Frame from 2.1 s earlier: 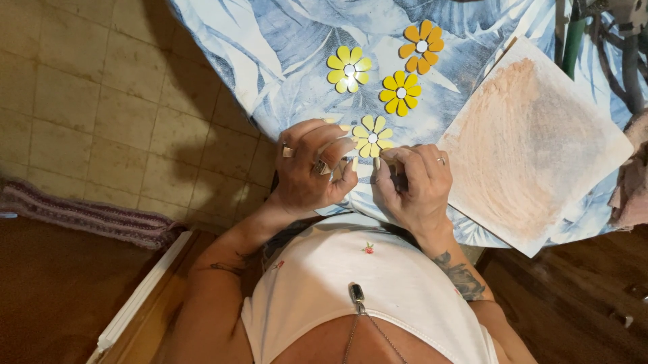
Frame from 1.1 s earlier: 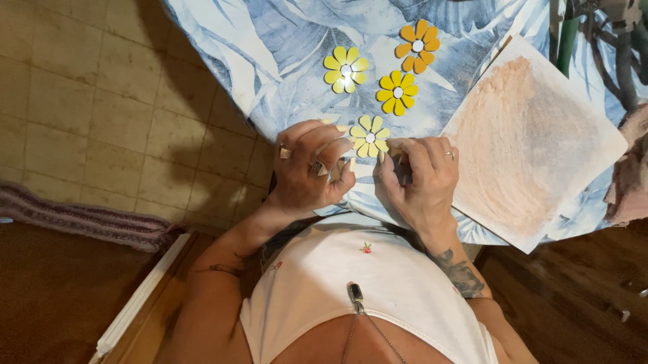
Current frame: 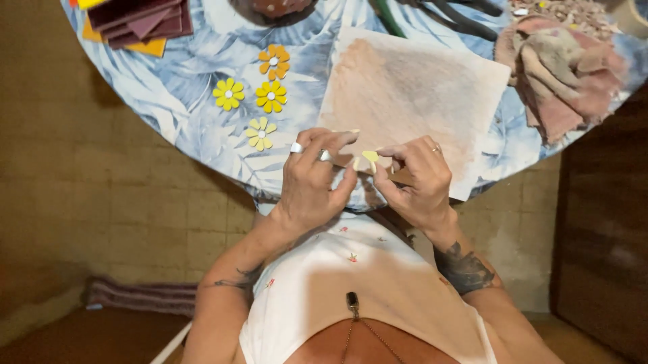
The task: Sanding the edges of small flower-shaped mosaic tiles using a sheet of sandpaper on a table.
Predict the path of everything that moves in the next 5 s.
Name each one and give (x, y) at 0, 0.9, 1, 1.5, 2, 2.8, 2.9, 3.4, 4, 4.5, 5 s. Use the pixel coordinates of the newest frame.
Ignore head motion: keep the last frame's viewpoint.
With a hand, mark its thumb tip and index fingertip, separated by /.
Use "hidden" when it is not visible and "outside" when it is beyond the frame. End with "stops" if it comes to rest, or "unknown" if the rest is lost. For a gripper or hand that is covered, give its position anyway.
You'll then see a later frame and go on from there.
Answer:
pale yellow petal-shaped tile: (371, 156) (355, 170) (350, 171) (379, 150) (376, 156) (372, 164) (371, 164) hidden hidden hidden hidden
left hand: (353, 162)/(356, 138) (350, 157)/(347, 167) (344, 160)/(343, 168) (366, 207)/(372, 182) (376, 216)/(382, 177) (372, 178)/(362, 162) (369, 177)/(360, 165) (358, 194)/(368, 171) (358, 183)/(370, 171) stops
right hand: (373, 160)/(380, 153) (363, 165)/(364, 180) (358, 164)/(362, 182) (381, 153)/(388, 157) (401, 157)/(411, 156) (371, 162)/(377, 176) (372, 163)/(376, 175) (430, 171)/(435, 174) (402, 159)/(405, 158) (332, 99)/(344, 100) (337, 98)/(347, 102)

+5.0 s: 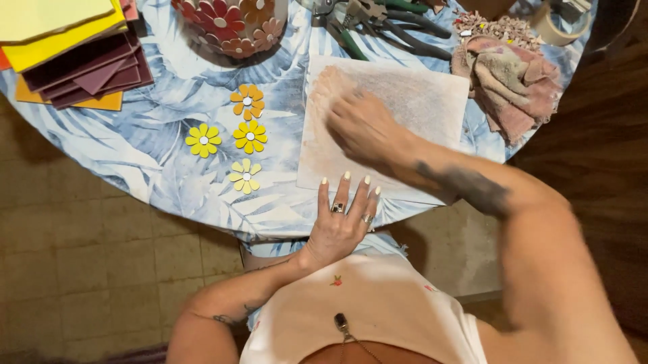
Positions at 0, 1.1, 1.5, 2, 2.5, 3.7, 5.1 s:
pale yellow petal-shaped tile: hidden hidden (404, 180) (393, 189) (386, 187) hidden hidden
left hand: (365, 206)/(375, 191) (367, 213)/(378, 194) (389, 231)/(377, 189) (390, 191)/(386, 182) (388, 196)/(374, 191) (374, 253)/(375, 204) (377, 249)/(381, 199)
right hand: (328, 124)/(337, 128) (456, 183)/(453, 182) (411, 178)/(410, 190) (399, 184)/(405, 194) (390, 181)/(391, 190) (372, 155)/(376, 155) (346, 128)/(354, 129)

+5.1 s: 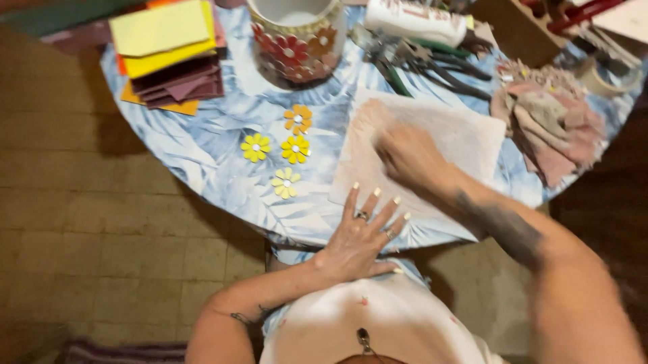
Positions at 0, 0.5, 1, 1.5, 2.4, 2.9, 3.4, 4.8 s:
pale yellow petal-shaped tile: hidden hidden hidden (428, 195) (411, 205) hidden hidden (426, 202)
left hand: (398, 267)/(407, 218) (396, 266)/(405, 215) (399, 265)/(405, 217) (417, 225)/(411, 195) (407, 211)/(401, 206) (391, 258)/(390, 218) stops
right hand: (381, 150)/(388, 152) (434, 195)/(437, 201) (446, 215)/(447, 214) (430, 189)/(429, 200) (421, 194)/(420, 206) (360, 186)/(372, 182) (436, 201)/(441, 202) (436, 198)/(438, 213)

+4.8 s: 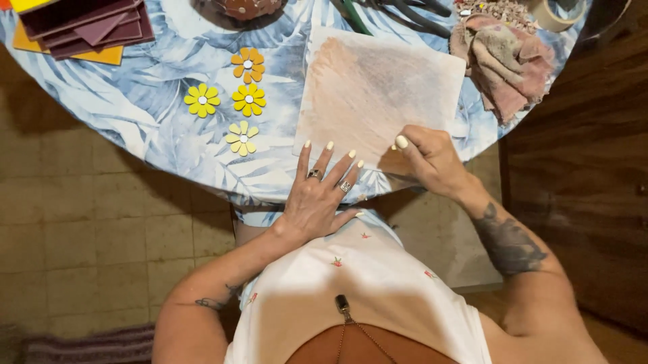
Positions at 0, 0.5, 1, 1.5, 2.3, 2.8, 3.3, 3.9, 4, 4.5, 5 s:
pale yellow petal-shaped tile: (394, 147) hidden hidden hidden (356, 129) (353, 133) (356, 142) hidden hidden hidden hidden
left hand: (360, 211)/(360, 166) (357, 210)/(361, 167) (355, 215)/(357, 172) (354, 216)/(358, 172) (355, 147)/(355, 114) (349, 146)/(355, 119) (355, 152)/(354, 127) (363, 179)/(359, 151) (361, 194)/(356, 158) (350, 202)/(352, 160) (354, 170)/(345, 146)
right hand: (403, 141)/(406, 157) (393, 143)/(405, 148) (322, 128)/(329, 125) (307, 128)/(317, 126) (361, 122)/(360, 143) (355, 122)/(356, 145) (360, 128)/(365, 150) (393, 145)/(401, 146) (405, 150)/(413, 152) (317, 103)/(325, 103) (396, 138)/(405, 140)

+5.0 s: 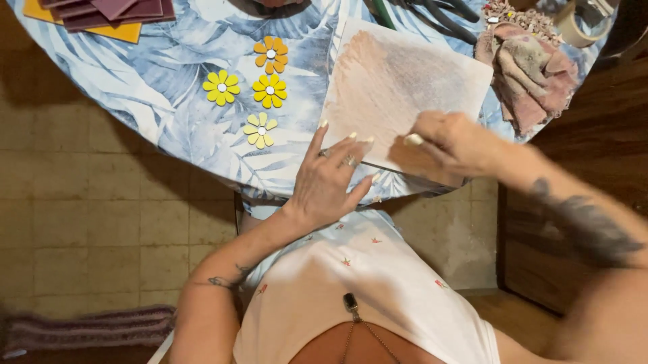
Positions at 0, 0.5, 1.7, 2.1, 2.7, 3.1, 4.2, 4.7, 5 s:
left hand: (375, 176)/(368, 150) (377, 162)/(380, 147) (357, 210)/(353, 167) (352, 213)/(352, 170) (366, 190)/(360, 157) (381, 174)/(387, 153) (358, 210)/(356, 165) stops
right hand: (418, 145)/(426, 148) (383, 154)/(392, 165) (355, 142)/(358, 140) (335, 135)/(341, 128) (416, 167)/(411, 161) (396, 161)/(397, 174) (330, 84)/(346, 92) (362, 152)/(362, 151) (342, 125)/(356, 124)

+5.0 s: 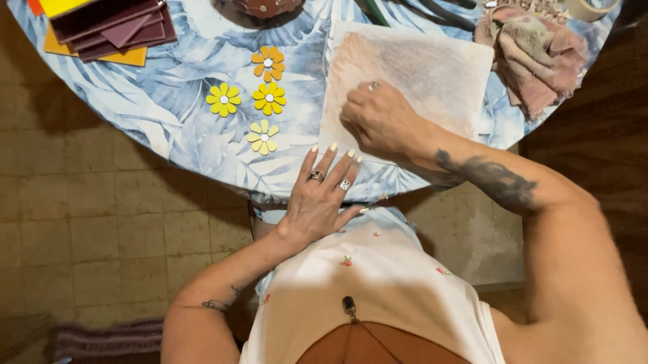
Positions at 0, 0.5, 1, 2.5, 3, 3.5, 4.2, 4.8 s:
left hand: (364, 204)/(359, 162) (369, 180)/(360, 152) (386, 159)/(382, 156) (369, 209)/(367, 166) (377, 203)/(366, 162) (386, 157)/(383, 140) (373, 210)/(366, 166) (367, 212)/(366, 166)
right hand: (342, 125)/(356, 123) (423, 141)/(433, 139) (397, 143)/(401, 156) (332, 90)/(343, 96) (467, 117)/(467, 113) (394, 142)/(396, 155) (411, 160)/(416, 158) (415, 170)/(415, 164)

